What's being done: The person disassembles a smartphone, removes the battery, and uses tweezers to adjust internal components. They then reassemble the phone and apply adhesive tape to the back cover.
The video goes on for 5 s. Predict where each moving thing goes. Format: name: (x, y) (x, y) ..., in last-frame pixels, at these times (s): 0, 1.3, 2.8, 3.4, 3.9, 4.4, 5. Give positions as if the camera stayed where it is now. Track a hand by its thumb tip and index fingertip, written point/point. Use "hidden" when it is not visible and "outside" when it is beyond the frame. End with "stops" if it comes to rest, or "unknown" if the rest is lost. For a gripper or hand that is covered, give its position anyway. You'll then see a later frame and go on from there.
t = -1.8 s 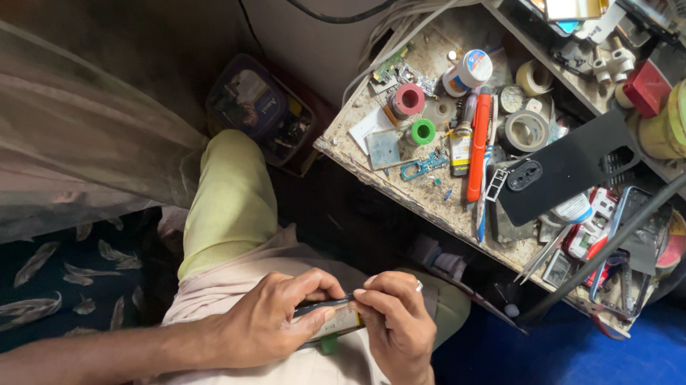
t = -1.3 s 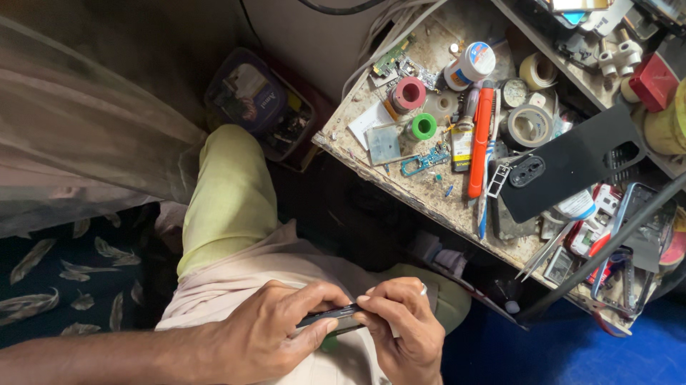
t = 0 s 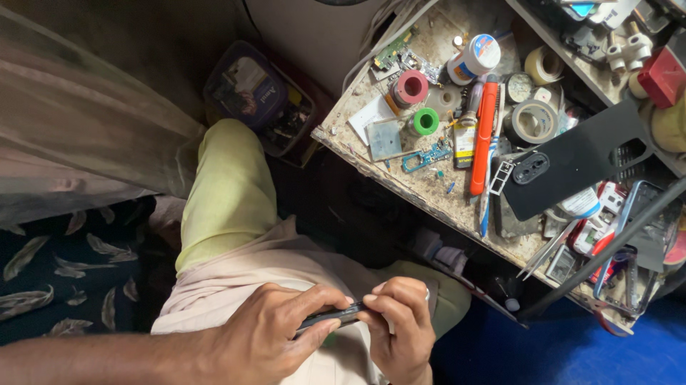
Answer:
smartphone body with yellow-edged battery: (332, 318) (332, 272) (334, 322) (323, 328) (311, 324) (323, 329) (330, 336)
dark phone midframe: (334, 313) (340, 269) (337, 321) (329, 324) (317, 318) (328, 323) (332, 334)
metal tweezers: (549, 248) (549, 248) (549, 248) (549, 248) (549, 248) (621, 319) (395, 335)
left hand: (332, 329)/(342, 301) (329, 250)/(336, 238) (315, 340)/(325, 315) (306, 336)/(313, 318) (297, 324)/(302, 304) (306, 333)/(317, 313) (309, 346)/(318, 327)
right hand: (354, 307)/(372, 299) (371, 287)/(365, 272) (339, 324)/(358, 310) (452, 199)/(461, 191) (561, 282)/(570, 284) (582, 334)/(603, 306) (363, 342)/(368, 335)

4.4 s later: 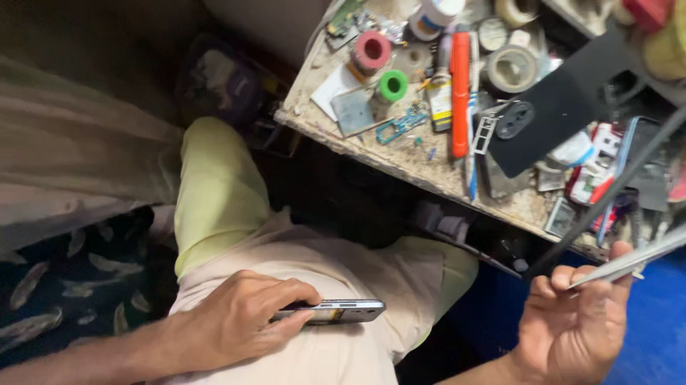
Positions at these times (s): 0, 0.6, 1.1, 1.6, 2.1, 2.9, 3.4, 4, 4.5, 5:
metal tweezers: (630, 262) (397, 309) (390, 306) (393, 306) (390, 298) (388, 288) (389, 292) (392, 292) (400, 291) (393, 294)
left hand: (305, 320)/(314, 299) (309, 332)/(315, 313) (308, 333)/(315, 311) (306, 333)/(315, 311) (304, 331)/(315, 309) (297, 318)/(316, 298) (296, 317)/(314, 297) (311, 323)/(323, 300) stops
right hand: (591, 283)/(612, 250) (367, 320)/(371, 312) (353, 322)/(359, 309) (360, 322)/(361, 308) (359, 317)/(360, 306) (358, 306)/(358, 294) (355, 307)/(358, 296) (359, 302)/(361, 296) (373, 298)/(372, 291) (363, 303)/(362, 298)

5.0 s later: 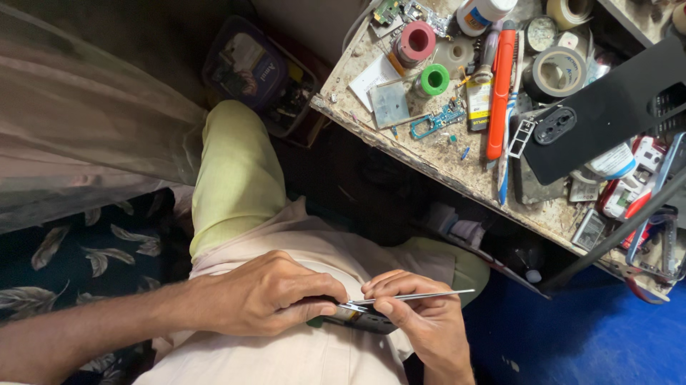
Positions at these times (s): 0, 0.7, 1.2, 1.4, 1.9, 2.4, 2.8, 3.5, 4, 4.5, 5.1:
smartphone body with yellow-edged battery: (345, 314) (345, 317) (344, 318) (344, 318) (344, 317) (344, 316) (341, 315) (339, 313) (337, 303) (425, 184) (474, 122)
dark phone midframe: (349, 310) (349, 313) (349, 315) (348, 315) (348, 312) (348, 310) (346, 309) (344, 308) (346, 296) (433, 176) (481, 106)
metal tweezers: (413, 296) (413, 301) (415, 308) (415, 308) (414, 304) (410, 298) (408, 296) (406, 308) (463, 292) (500, 198) (550, 109)
left hand: (329, 317)/(340, 298) (331, 320)/(342, 298) (329, 322)/(342, 300) (327, 321)/(344, 300) (329, 319)/(343, 299) (330, 317)/(342, 296) (331, 317)/(342, 293) (332, 318)/(340, 295) (327, 298)/(336, 280) (400, 168)/(411, 132) (463, 120)/(470, 67)
right hand: (380, 303)/(379, 299) (379, 305)/(380, 303) (377, 313)/(380, 309) (376, 315)/(382, 310) (379, 310)/(384, 305) (376, 308)/(380, 299) (373, 308)/(377, 299) (365, 319)/(373, 306) (438, 286)/(430, 282) (453, 197)/(474, 182) (527, 106)/(523, 133)

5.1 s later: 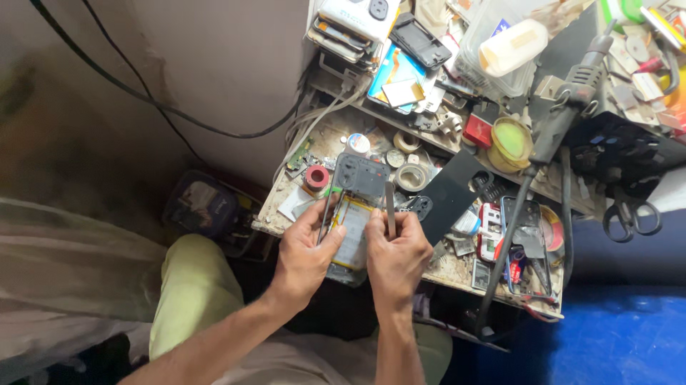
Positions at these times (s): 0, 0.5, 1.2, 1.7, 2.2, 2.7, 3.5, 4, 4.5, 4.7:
smartphone body with yellow-edged battery: (352, 227) (350, 221) (350, 229) (350, 227) (360, 223) (413, 231) (526, 248) stops
dark phone midframe: (353, 217) (347, 205) (345, 205) (350, 206) (352, 202) (335, 194) (339, 204) (323, 195) (345, 207) (356, 208)
metal tweezers: (390, 212) (408, 190) (373, 174) (382, 169) (397, 219) (465, 231) (563, 239) (524, 243) (494, 214) (487, 223)
left hand: (344, 228)/(342, 196) (341, 209)/(349, 190) (336, 215)/(337, 189) (338, 213)/(351, 197) (339, 210)/(350, 190) (326, 196)/(338, 188) (327, 208)/(341, 200) (313, 199)/(327, 189) (334, 213)/(348, 203) (342, 215)/(356, 201)
right hand: (377, 213)/(382, 227) (387, 202)/(378, 188) (361, 195)/(364, 185) (363, 190)/(370, 181) (385, 225)/(378, 226) (438, 234)/(433, 229) (536, 242)/(546, 247) (521, 256)/(536, 239) (471, 241)/(473, 226) (365, 252)/(382, 233)

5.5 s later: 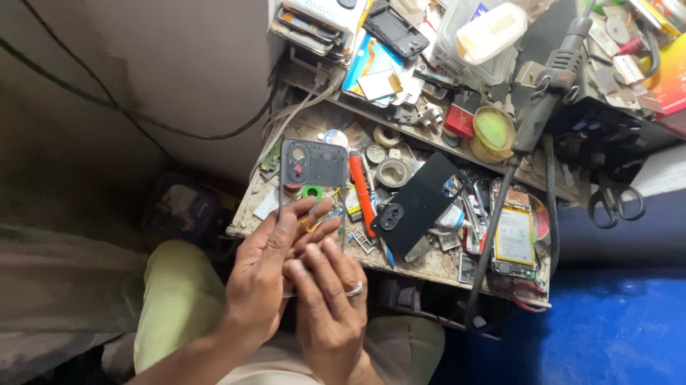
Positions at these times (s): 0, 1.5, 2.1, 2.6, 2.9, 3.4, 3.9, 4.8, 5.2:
dark phone midframe: (313, 217) (313, 259) (304, 286) (295, 309) (297, 316) (293, 325) (294, 327) (288, 332) (285, 336)
left hand: (283, 220)/(310, 204) (275, 246)/(274, 231) (285, 267)/(279, 255) (286, 299)/(293, 287) (291, 309)/(294, 294) (281, 320)/(293, 291) (285, 311)/(293, 288) (288, 310)/(291, 296) (285, 315)/(287, 302)
right hand: (303, 276)/(298, 257) (370, 262)/(353, 245) (367, 285)/(351, 265) (368, 306)/(371, 277) (308, 313)/(315, 298) (315, 312)/(319, 300) (302, 303)/(308, 294) (298, 310)/(302, 295) (300, 312)/(302, 300)

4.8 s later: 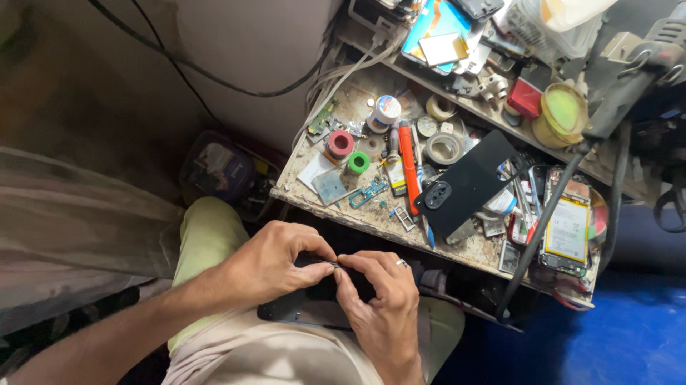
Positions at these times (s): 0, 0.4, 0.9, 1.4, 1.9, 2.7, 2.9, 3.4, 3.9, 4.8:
dark phone midframe: (327, 294) (324, 298) (323, 298) (329, 279) (345, 278) (345, 283) (344, 282) (341, 283) (339, 281) (370, 204)
left hand: (329, 272)/(332, 259) (324, 276)/(326, 264) (322, 279)/(327, 272) (326, 267)/(329, 259) (330, 246)/(334, 243) (332, 253)/(328, 251) (331, 253)/(327, 249) (327, 250)/(317, 246) (332, 266)/(321, 264) (334, 169)/(341, 164)
right hand: (340, 274)/(346, 259) (342, 276)/(346, 264) (336, 279)/(343, 270) (344, 269)/(348, 260) (363, 245)/(356, 241) (357, 253)/(348, 255) (357, 252)/(347, 255) (360, 258)/(361, 249) (358, 282)/(371, 270) (398, 194)/(411, 189)

